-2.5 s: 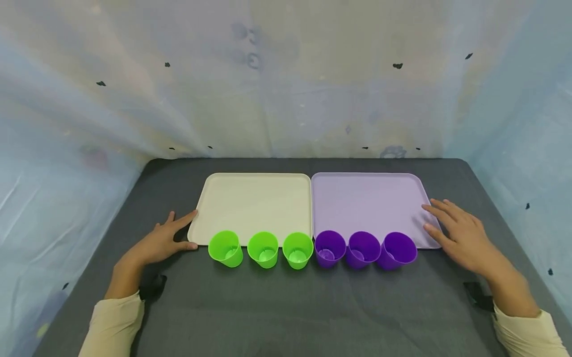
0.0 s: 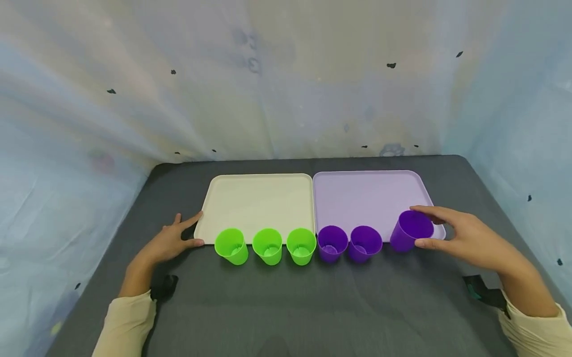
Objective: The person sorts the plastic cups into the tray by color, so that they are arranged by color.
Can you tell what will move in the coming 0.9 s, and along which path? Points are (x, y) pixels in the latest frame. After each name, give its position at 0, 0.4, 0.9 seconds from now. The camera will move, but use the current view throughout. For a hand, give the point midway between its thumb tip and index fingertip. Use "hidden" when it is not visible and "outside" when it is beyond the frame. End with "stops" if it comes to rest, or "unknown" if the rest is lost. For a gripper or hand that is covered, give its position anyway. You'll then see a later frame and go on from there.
purple plastic cup: (412, 230) (407, 222) (400, 211)
right hand: (410, 226) (406, 219) (399, 208)

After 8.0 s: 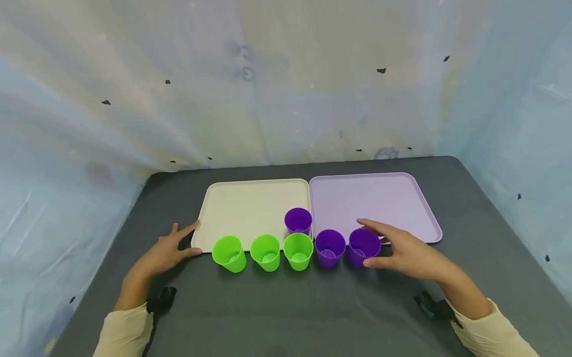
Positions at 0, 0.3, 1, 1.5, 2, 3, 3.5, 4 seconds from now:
purple plastic cup: (363, 247) (363, 247) (366, 244) (378, 231) (378, 229) (390, 216) (381, 211) (356, 207)
right hand: (356, 243) (356, 245) (358, 241) (371, 228) (371, 227) (383, 214) (373, 209) (348, 206)

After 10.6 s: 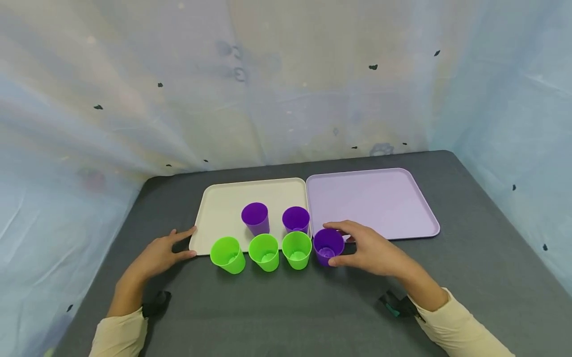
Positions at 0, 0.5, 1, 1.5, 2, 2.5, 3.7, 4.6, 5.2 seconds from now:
purple plastic cup: (328, 247) (327, 247) (328, 244) (324, 232) (332, 223) (318, 218) (259, 200) (229, 197) (227, 200)
right hand: (322, 245) (320, 246) (321, 242) (317, 229) (325, 221) (310, 216) (251, 198) (220, 194) (220, 198)

